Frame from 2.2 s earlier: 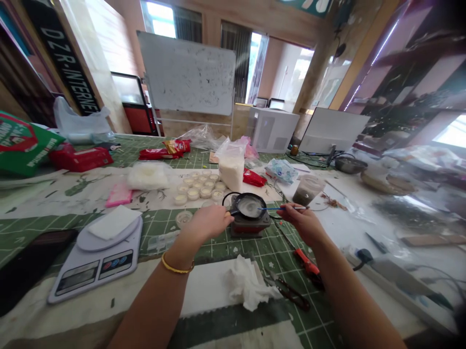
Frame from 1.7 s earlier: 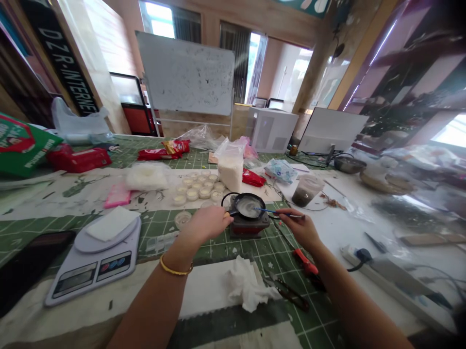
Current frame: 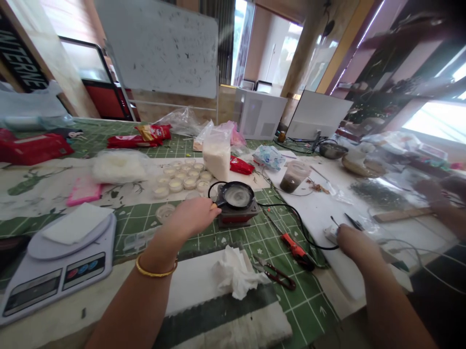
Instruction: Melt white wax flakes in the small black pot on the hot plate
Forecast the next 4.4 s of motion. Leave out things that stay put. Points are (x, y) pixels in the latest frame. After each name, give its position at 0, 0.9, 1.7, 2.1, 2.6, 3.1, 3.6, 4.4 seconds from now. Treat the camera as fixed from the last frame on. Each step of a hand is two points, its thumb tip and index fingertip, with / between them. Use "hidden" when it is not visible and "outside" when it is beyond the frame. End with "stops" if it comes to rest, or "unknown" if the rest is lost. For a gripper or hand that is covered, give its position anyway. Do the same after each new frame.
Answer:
thin blue stirring tool: (336, 222) hidden (258, 193) (248, 201) (255, 199) (246, 192) (260, 191) (260, 190)

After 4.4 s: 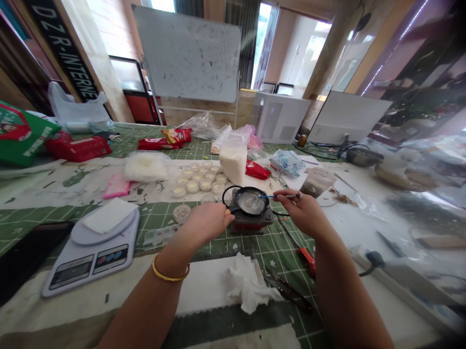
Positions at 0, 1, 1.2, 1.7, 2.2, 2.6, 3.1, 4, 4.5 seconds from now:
thin blue stirring tool: (276, 198) (276, 197) (275, 200) (276, 197) (279, 197) (280, 206) (278, 207) (273, 201) (272, 200)
right hand: (279, 198)/(272, 197) (279, 200)/(272, 199) (279, 201)/(273, 199) (280, 199)/(273, 198) (282, 200)/(276, 200) (283, 202)/(277, 202) (282, 204)/(276, 206) (274, 202)/(269, 201) (274, 207)/(268, 204)

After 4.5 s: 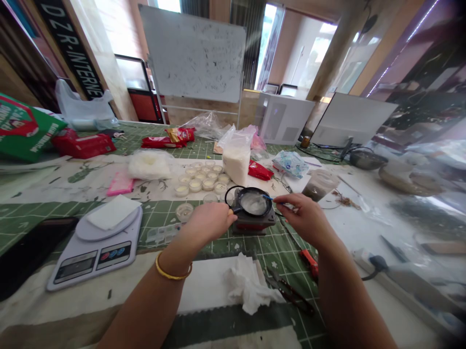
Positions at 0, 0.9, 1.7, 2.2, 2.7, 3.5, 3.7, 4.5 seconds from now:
thin blue stirring tool: (275, 201) (264, 218) (275, 205) (289, 215) (291, 198) (293, 198) (286, 197) (292, 194)
right hand: (277, 208)/(272, 204) (275, 229)/(261, 222) (279, 210)/(271, 207) (292, 220)/(286, 218) (297, 202)/(291, 199) (297, 188)/(297, 198) (292, 188)/(292, 199) (298, 189)/(296, 193)

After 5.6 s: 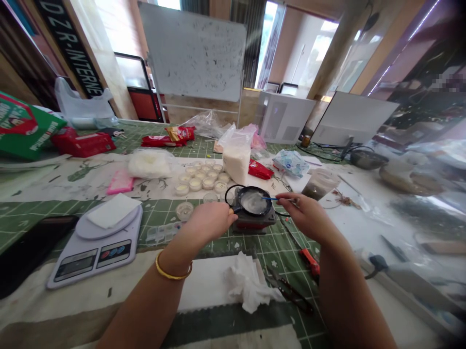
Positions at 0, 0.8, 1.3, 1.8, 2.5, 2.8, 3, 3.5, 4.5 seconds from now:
thin blue stirring tool: (277, 200) (267, 208) (277, 202) (263, 207) (264, 202) (266, 207) (278, 202) (267, 207) (271, 208)

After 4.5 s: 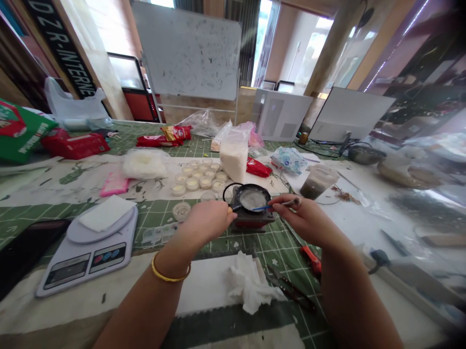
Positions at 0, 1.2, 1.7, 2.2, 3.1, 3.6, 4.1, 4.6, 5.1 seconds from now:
thin blue stirring tool: (271, 206) (276, 197) (267, 207) (270, 198) (269, 207) (261, 201) (272, 201) (264, 206) (270, 199)

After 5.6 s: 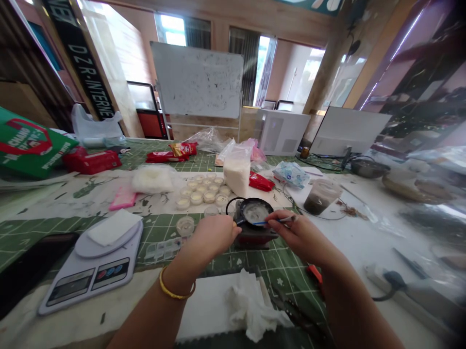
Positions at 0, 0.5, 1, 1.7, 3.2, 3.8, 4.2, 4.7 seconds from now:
thin blue stirring tool: (269, 222) (270, 211) (270, 221) (286, 204) (277, 202) (273, 207) (277, 204) (280, 210)
right hand: (271, 217)/(266, 219) (272, 215)/(267, 216) (271, 217)/(266, 219) (284, 201)/(283, 203) (277, 203)/(273, 204) (275, 205)/(270, 204) (276, 206)/(272, 206) (281, 212)/(276, 211)

